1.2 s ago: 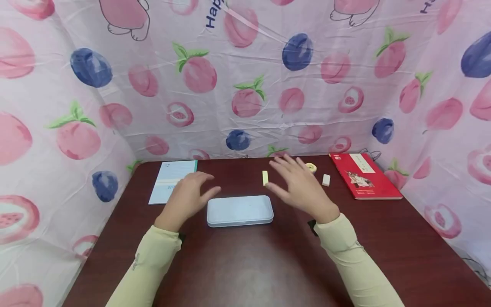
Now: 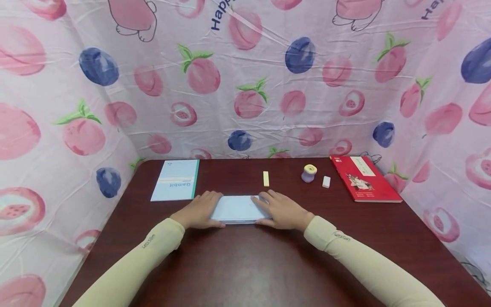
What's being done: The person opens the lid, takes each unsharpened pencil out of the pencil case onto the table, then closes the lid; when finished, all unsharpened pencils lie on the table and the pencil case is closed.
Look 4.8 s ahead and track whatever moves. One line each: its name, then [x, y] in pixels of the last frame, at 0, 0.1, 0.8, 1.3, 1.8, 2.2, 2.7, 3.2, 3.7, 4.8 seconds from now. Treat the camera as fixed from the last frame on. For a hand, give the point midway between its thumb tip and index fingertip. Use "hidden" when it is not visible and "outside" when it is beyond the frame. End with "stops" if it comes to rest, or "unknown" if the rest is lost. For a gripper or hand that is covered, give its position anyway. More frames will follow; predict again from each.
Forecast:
left hand: [229, 210] [229, 210] [230, 210] [227, 208] [221, 202] [218, 199] [222, 206] stops
right hand: [259, 210] [258, 210] [261, 205] [261, 205] [265, 189] [268, 175] [267, 178] [264, 184] [264, 182] [268, 206]

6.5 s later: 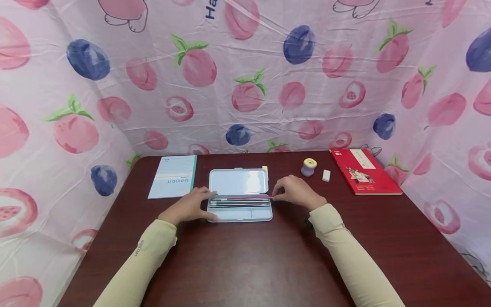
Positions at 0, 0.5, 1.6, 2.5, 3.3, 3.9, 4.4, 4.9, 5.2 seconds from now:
red pencil: [249, 199] [266, 197] [289, 196] [296, 197] stops
right hand: [278, 199] [293, 198] [316, 196] [323, 196] [322, 195] [321, 194] [310, 187] [283, 195] [276, 199]

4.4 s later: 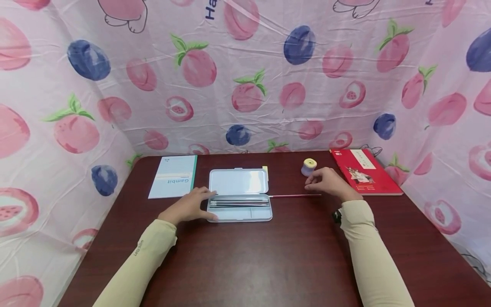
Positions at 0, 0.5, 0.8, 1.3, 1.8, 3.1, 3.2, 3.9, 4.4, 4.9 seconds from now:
right hand: [311, 187] [283, 195] [276, 199] [272, 200] [269, 202] [268, 202] [268, 202] [270, 202] [273, 200] [281, 200]

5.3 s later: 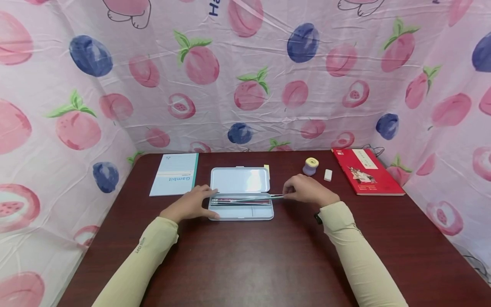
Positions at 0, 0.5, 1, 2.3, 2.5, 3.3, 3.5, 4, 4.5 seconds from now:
green pencil: [259, 199] [266, 198] [276, 198] [300, 198] [303, 200] [300, 204] stops
right hand: [289, 199] [297, 197] [306, 197] [332, 199] [335, 201] [328, 203] [328, 204] [328, 203] [315, 194]

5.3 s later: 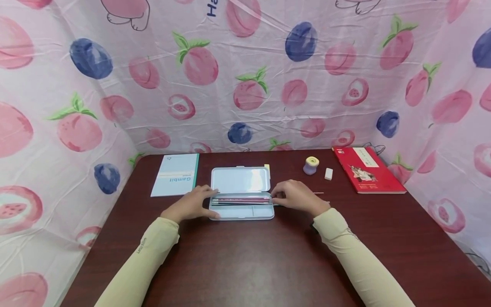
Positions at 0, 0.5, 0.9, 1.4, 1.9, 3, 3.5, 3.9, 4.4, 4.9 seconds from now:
black pencil: hidden hidden hidden [240, 201] [239, 200] [249, 200] [257, 201] [262, 201] [270, 201] [276, 202]
right hand: [276, 201] [271, 203] [270, 202] [271, 203] [270, 202] [281, 199] [289, 202] [294, 203] [300, 203] [308, 203]

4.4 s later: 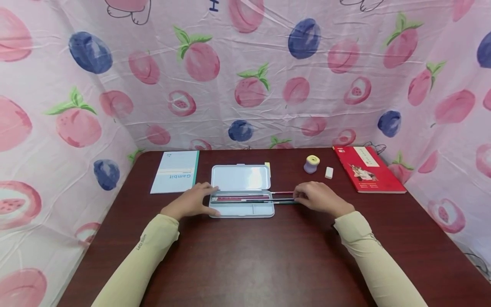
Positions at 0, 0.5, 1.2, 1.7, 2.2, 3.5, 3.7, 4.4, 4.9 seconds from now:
black pencil: [270, 200] [277, 200] [285, 200] [291, 201] [297, 201] [300, 203] stops
right hand: [300, 201] [308, 201] [317, 202] [322, 203] [324, 204] [330, 204] [330, 204] [324, 199] [294, 192]

